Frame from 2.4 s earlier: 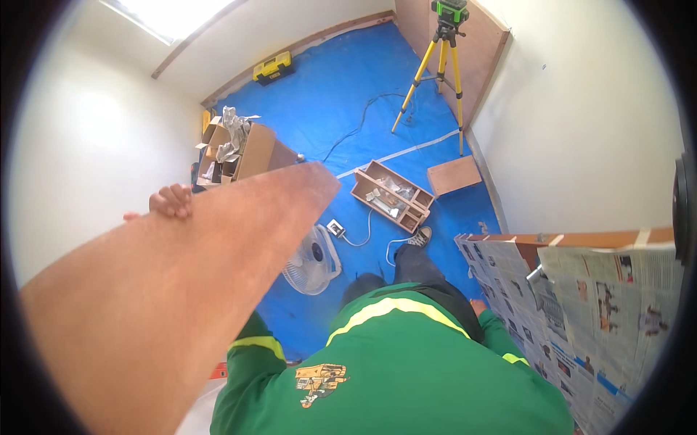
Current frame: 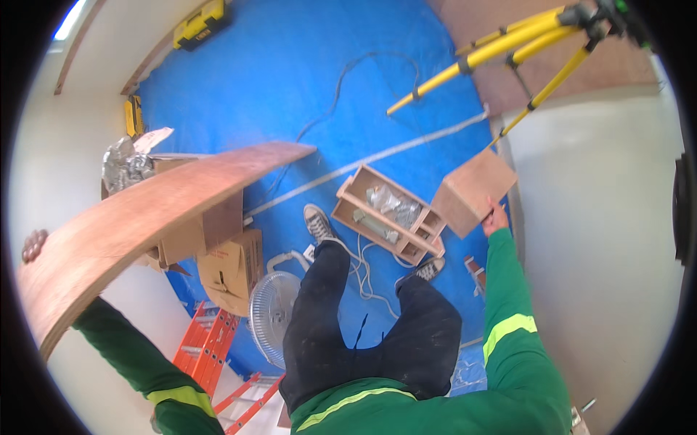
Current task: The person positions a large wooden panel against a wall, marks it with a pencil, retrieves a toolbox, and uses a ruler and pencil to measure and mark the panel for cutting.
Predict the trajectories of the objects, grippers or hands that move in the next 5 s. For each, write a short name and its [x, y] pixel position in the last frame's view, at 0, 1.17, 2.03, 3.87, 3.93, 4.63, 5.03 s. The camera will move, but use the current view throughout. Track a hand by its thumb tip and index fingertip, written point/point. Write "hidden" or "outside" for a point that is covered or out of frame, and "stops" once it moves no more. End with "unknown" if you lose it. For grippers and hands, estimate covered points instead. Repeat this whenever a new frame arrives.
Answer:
long plywood panel: [136, 223] [63, 246] [62, 80] outside outside outside outside
small wooden stool: [474, 192] hidden [394, 145] outside outside outside [248, 43]
yellow pencil: hidden hidden hidden outside outside [288, 5] [269, 52]
right hand: [489, 196]/[487, 196] [427, 297]/[426, 299] [385, 219]/[392, 224] outside outside outside [274, 46]/[277, 48]

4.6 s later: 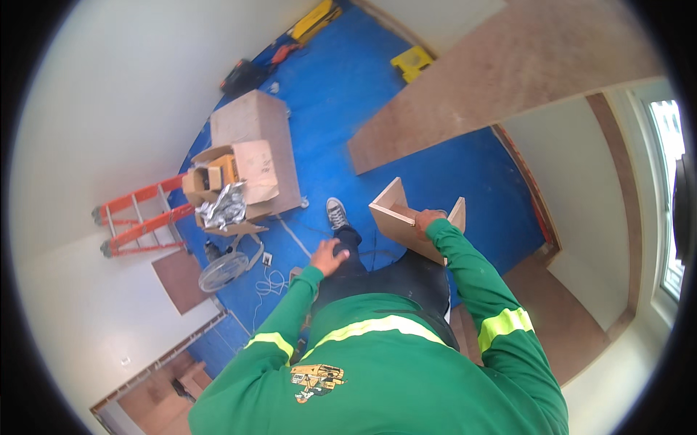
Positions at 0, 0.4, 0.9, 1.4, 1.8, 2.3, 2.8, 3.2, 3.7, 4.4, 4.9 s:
long plywood panel: [495, 82] [495, 82] [495, 82] [495, 82] [495, 82] [495, 82] [495, 82] [467, 24] [548, 92] [600, 329] [602, 334]
small wooden stool: [412, 228] [368, 231] [366, 247] [367, 245] [370, 238] [370, 238] hidden hidden hidden hidden hidden
yellow pencil: [408, 247] [371, 229] [384, 251] [389, 241] [394, 231] [428, 273] [465, 302] [459, 313] [492, 315] outside outside
left hand: [347, 254]/[337, 241] [335, 265]/[317, 249] [317, 262]/[302, 245] [318, 254]/[306, 235] [327, 249]/[312, 231] [356, 211]/[347, 198] outside [472, 2]/[457, 10] [531, 67]/[520, 64] [636, 330]/[631, 312] [633, 327]/[625, 325]
right hand: [419, 231]/[421, 224] [373, 238]/[378, 233] [382, 256]/[384, 251] [384, 249]/[388, 247] [390, 233]/[393, 237] [416, 277]/[418, 279] [458, 301]/[457, 305] [457, 305]/[449, 310] [498, 302]/[499, 297] outside [575, 429]/[575, 424]

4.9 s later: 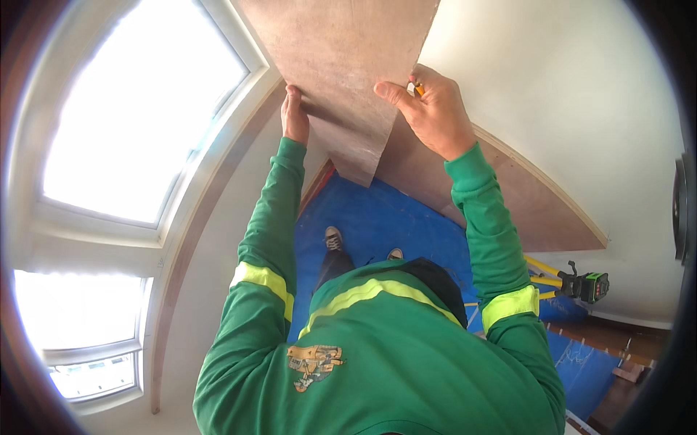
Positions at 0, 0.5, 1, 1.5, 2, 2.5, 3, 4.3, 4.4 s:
long plywood panel: [351, 71] [342, 51] [346, 60] [339, 78] [381, 69] [395, 70] [401, 71] [403, 97] [396, 94]
yellow pencil: [417, 89] [390, 51] [365, 20] outside outside [442, 1] [441, 2] [397, 59] [390, 52]
left hand: [286, 86]/[302, 84] [337, 59]/[364, 59] [257, 114]/[299, 84] [271, 69]/[286, 69] [316, 47]/[328, 48] [342, 43]/[350, 44] [346, 39]/[351, 42] [310, 63]/[327, 64] [298, 55]/[315, 57]
right hand: [379, 90]/[387, 85] [331, 31]/outside [333, 11]/[359, 8] [316, 5]/[341, 10] outside/[407, 11] [410, 3]/[428, 10] [406, 2]/[423, 7] [373, 59]/[393, 66] [358, 51]/[379, 56]

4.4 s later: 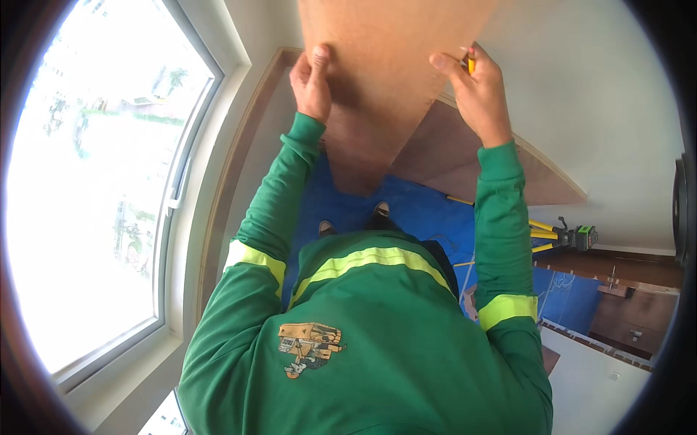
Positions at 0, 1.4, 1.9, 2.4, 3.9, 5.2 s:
long plywood panel: [379, 74] [328, 35] [333, 54] outside [469, 72] [487, 129]
yellow pencil: [470, 63] [380, 20] [395, 47] [404, 37] [538, 106] [560, 163]
left hand: [322, 46]/[331, 45] [283, 6]/[272, 11] [303, 96]/[291, 81] [316, 223]/[306, 214] [313, 199]/[309, 193] [380, 204]/[376, 198]
right hand: [432, 54]/[446, 59] [363, 23]/[379, 23] [377, 48]/[388, 46] [383, 34]/[392, 30] [523, 88]/[529, 106] [551, 149]/[552, 162]

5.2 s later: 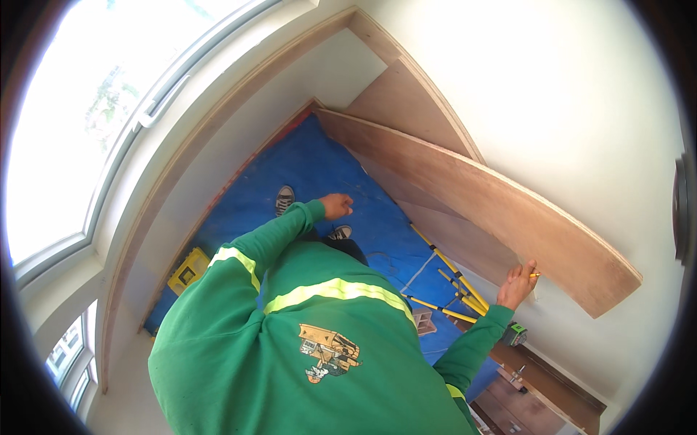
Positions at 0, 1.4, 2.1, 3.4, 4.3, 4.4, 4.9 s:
long plywood panel: [490, 207] [402, 30] [398, 62] [458, 193] [448, 181] [449, 174] [446, 188]
small wooden stool: hidden hidden hidden hidden [358, 294] [361, 293] [301, 348]
yellow pencil: [534, 275] [515, 37] [490, 66] [527, 223] stops
left hand: [351, 211]/[350, 202] [289, 205]/[281, 186] [290, 221]/[284, 206] [250, 251]/[248, 246] [336, 323]/[332, 322] [333, 327]/[329, 326] [327, 312]/[322, 309]
right hand: [534, 260]/[527, 269] [492, 9]/[505, 24] [462, 43]/[471, 58] [524, 210]/[518, 223] [534, 207]/[526, 212] [538, 205]/[531, 208] [524, 212]/[516, 215]

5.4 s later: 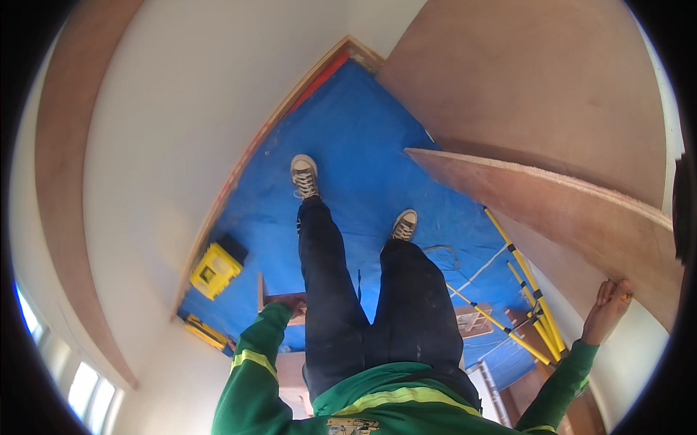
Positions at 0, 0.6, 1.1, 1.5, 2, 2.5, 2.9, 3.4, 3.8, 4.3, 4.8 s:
long plywood panel: [572, 223] [519, 223] [524, 207] [529, 192] [535, 172] [539, 177] [540, 186] [526, 179] [527, 179] [524, 201] [507, 206]
small wooden stool: [282, 302] [328, 253] [337, 244] hidden hidden hidden hidden hidden hidden hidden hidden
yellow pencil: [625, 296] hidden hidden hidden [577, 229] [565, 242] [558, 248] [566, 239] [565, 240] hidden hidden
blue tarp with orange underside: [354, 169] [354, 169] [354, 169] [354, 169] [354, 169] [384, 138] [383, 145] [393, 165] [370, 183] stops
left hand: [305, 306]/[303, 300] [293, 230]/[291, 221] [293, 203]/[292, 192] [288, 170]/[288, 157] [296, 125]/[293, 110] [307, 99]/[308, 82] [310, 92]/[311, 87] [310, 130]/[309, 122] [302, 155]/[300, 145] [347, 85]/[341, 65] [353, 79]/[352, 75]
right hand: [626, 280]/[615, 294] [615, 310]/[604, 305] unknown

